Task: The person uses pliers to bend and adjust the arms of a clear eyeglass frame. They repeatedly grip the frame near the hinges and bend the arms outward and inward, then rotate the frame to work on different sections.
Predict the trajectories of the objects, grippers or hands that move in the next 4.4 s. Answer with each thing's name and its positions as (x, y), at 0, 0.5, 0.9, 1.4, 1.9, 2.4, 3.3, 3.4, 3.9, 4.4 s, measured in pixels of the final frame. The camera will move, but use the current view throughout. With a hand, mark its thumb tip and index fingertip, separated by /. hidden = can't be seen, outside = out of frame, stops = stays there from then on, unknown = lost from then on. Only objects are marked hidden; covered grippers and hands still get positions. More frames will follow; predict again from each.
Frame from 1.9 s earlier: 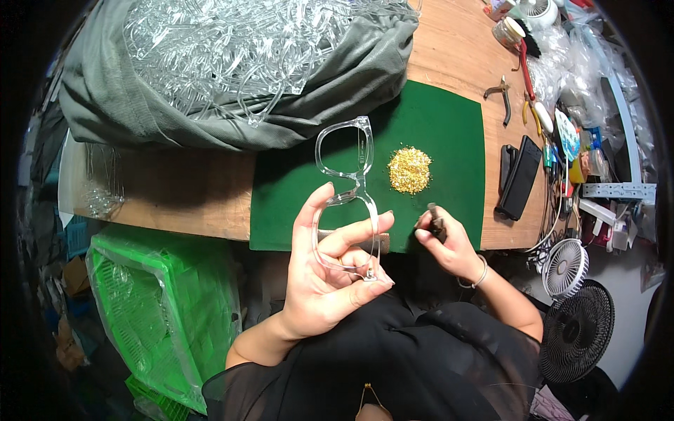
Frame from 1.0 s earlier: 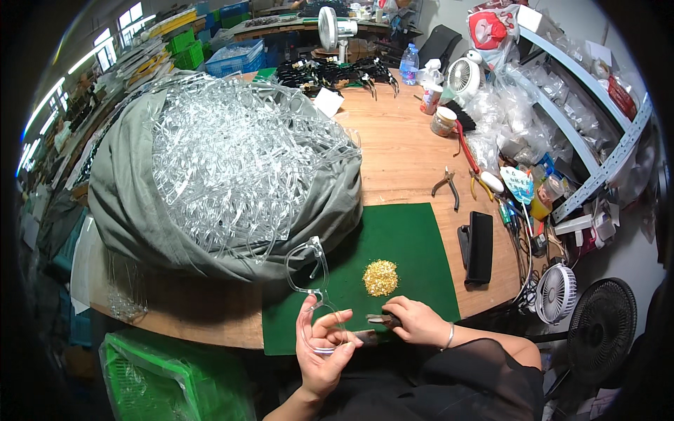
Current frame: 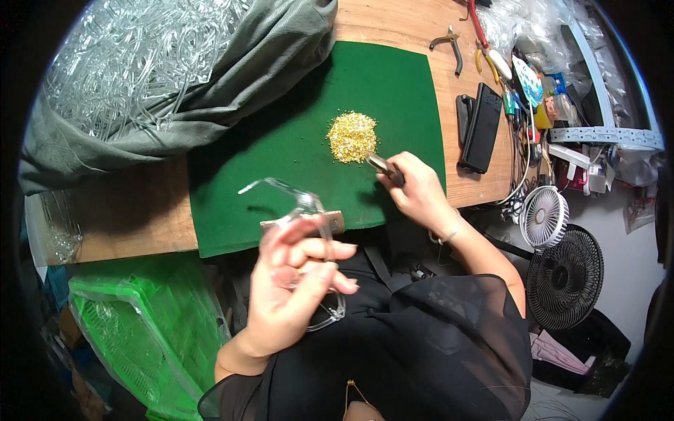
clear eyeglass frame: (314, 250) (321, 245) (316, 244) (323, 244) (344, 247) (350, 256) (354, 259) (354, 260) (356, 264) (357, 266)
rusty pliers with padded jaws: (389, 169) (368, 176) (418, 153) (369, 166) (417, 220) (424, 242) (424, 245) (425, 246) (429, 247) (431, 245)
left hand: (322, 267)/(309, 216) (341, 272)/(328, 220) (335, 271)/(315, 215) (341, 272)/(325, 217) (361, 280)/(356, 231) (362, 290)/(362, 238) (365, 295)/(363, 243) (367, 296)/(364, 245) stops
right hand: (387, 185)/(385, 171) (375, 186)/(373, 173) (405, 163)/(411, 155) (366, 174)/(372, 166) (365, 225)/(373, 217) (365, 252)/(373, 239) (367, 252)/(371, 240) (367, 252)/(371, 241) (367, 257)/(376, 243) (368, 261)/(378, 245)

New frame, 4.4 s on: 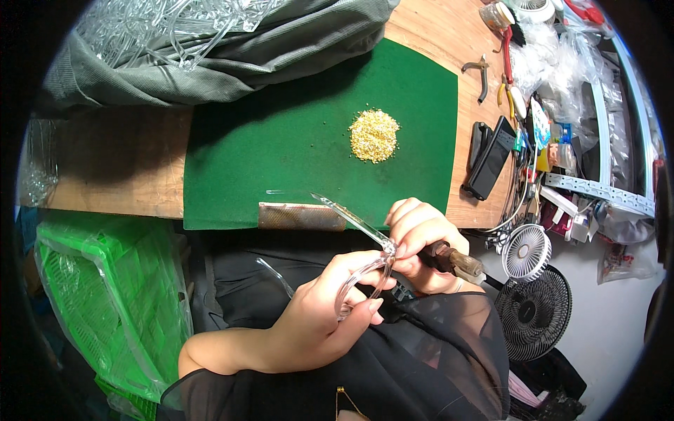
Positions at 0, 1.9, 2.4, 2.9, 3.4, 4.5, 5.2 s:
clear eyeglass frame: (363, 268) (342, 268) (344, 281) (348, 291) (350, 294) (295, 284) (323, 271)
rusty pliers with padded jaws: (451, 261) (398, 267) (391, 272) (390, 281) (393, 274) (361, 211) (369, 162)
left hand: (369, 307)/(372, 252) (358, 310)/(369, 301) (354, 314)/(361, 273) (345, 311)/(358, 285) (348, 303)/(363, 287) (322, 348)/(322, 285) (347, 299)/(342, 236)
right hand: (382, 267)/(397, 252) (388, 287)/(389, 267) (392, 290)/(392, 263) (394, 280)/(402, 264) (399, 260)/(398, 247) (372, 217)/(366, 180) (365, 172)/(373, 164)

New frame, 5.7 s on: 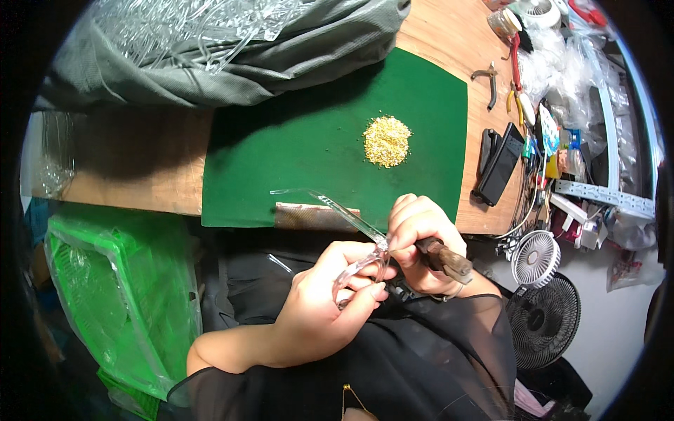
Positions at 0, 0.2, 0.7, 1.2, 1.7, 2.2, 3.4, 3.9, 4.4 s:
clear eyeglass frame: (360, 263) (373, 271) (373, 270) (373, 272) (373, 274) (372, 274) (366, 280) (350, 278) (342, 279)
rusty pliers with padded jaws: (442, 258) (453, 268) (450, 271) (448, 270) (460, 266) (455, 270) (454, 275) (407, 263) (394, 266)
left hand: (375, 290)/(373, 251) (383, 293)/(381, 257) (384, 289)/(382, 256) (384, 295)/(383, 258) (380, 298)/(385, 260) (382, 299)/(385, 264) (379, 304)/(383, 270) (365, 303)/(371, 272) (359, 303)/(366, 273)
right hand: (382, 259)/(392, 247) (391, 262)/(399, 255) (385, 262)/(397, 255) (386, 271)/(398, 257) (391, 272)/(400, 258) (394, 269)/(399, 260) (388, 276)/(396, 262) (396, 268)/(398, 248) (395, 276)/(391, 250)

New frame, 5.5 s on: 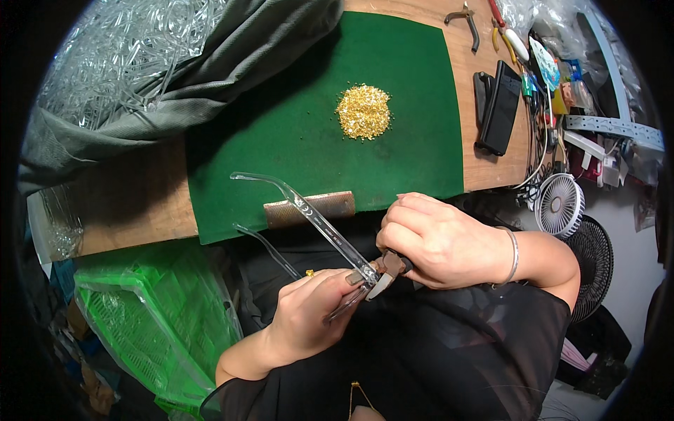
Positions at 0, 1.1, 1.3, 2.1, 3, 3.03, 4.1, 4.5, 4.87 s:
clear eyeglass frame: (351, 279) (326, 275) (325, 274) (339, 281) (346, 278) (346, 278) (317, 317) (321, 293) (290, 241)
rusty pliers with padded jaws: (392, 264) (376, 256) (376, 255) (384, 259) (389, 258) (389, 257) (387, 189) (389, 186) (363, 180)
left hand: (358, 291)/(364, 276) (352, 303)/(354, 271) (349, 302)/(354, 267) (357, 287)/(354, 267) (354, 286)/(357, 274) (354, 286)/(357, 274) (312, 303)/(342, 241) (327, 315)/(337, 243) (332, 250)/(310, 245)
right hand: (393, 264)/(397, 246) (385, 257)/(385, 237) (387, 260)/(387, 239) (384, 261)/(390, 242) (399, 252)/(388, 237) (396, 253)/(391, 238) (379, 203)/(373, 190) (379, 205)/(374, 188) (379, 187)/(361, 152)

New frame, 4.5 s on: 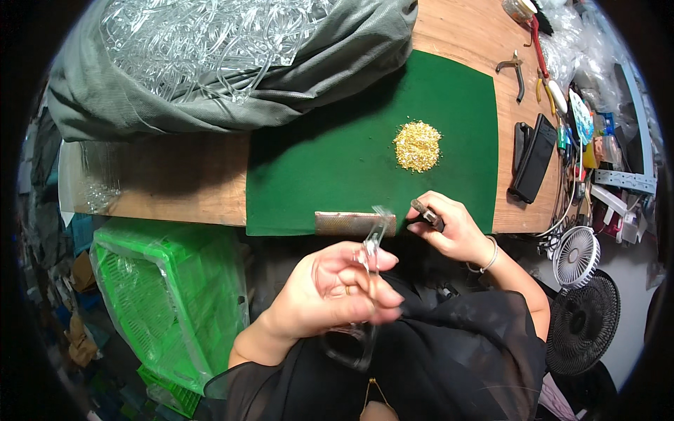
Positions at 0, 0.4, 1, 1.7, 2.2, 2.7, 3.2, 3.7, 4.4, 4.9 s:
clear eyeglass frame: (364, 293) (345, 244) (346, 239) (331, 308) (313, 331) (354, 306) (367, 260) (380, 263) (384, 283) (384, 286)
rusty pliers with padded jaws: (429, 216) (406, 206) (414, 207) (412, 207) (415, 208) (415, 207) (417, 207) (425, 216) (425, 271) (420, 278)
left hand: (367, 312)/(385, 253) (379, 259)/(362, 251) (376, 246)/(356, 242) (312, 274)/(316, 242) (284, 287)/(300, 254) (332, 256)/(365, 226) (383, 276)/(377, 244) (387, 274)/(383, 256) (385, 299)/(386, 287) (378, 292)/(393, 282)
right hand: (417, 231)/(415, 215) (418, 215)/(408, 181) (422, 217)/(415, 179) (421, 217)/(415, 180) (425, 218)/(417, 182) (422, 218)/(416, 181) (424, 218)/(417, 181) (427, 225)/(419, 192) (428, 266)/(422, 249) (419, 272)/(426, 259)

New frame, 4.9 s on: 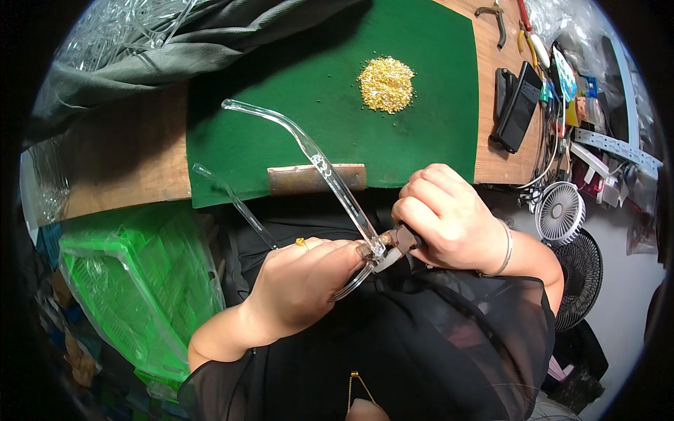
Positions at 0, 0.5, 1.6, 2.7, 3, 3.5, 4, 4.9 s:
clear eyeglass frame: (360, 253) (346, 255) (278, 243) (351, 247) (353, 245) (354, 247) (353, 251) (353, 253)
rusty pliers with padded jaws: (402, 239) (404, 221) (397, 120) (467, 239) (467, 240) (470, 240) (462, 251) (454, 266)
left hand: (354, 260)/(370, 247) (357, 265)/(361, 250) (331, 255)/(316, 231) (389, 261)/(376, 189) (385, 262)/(378, 193) (387, 266)/(383, 196) (385, 273)/(382, 198) (386, 273)/(383, 201)
right hand: (400, 231)/(409, 216) (401, 228)/(402, 199) (395, 128)/(403, 121) (388, 245)/(396, 233) (388, 249)/(395, 237) (390, 251)/(396, 237) (389, 257)/(392, 242) (387, 262)/(391, 246)

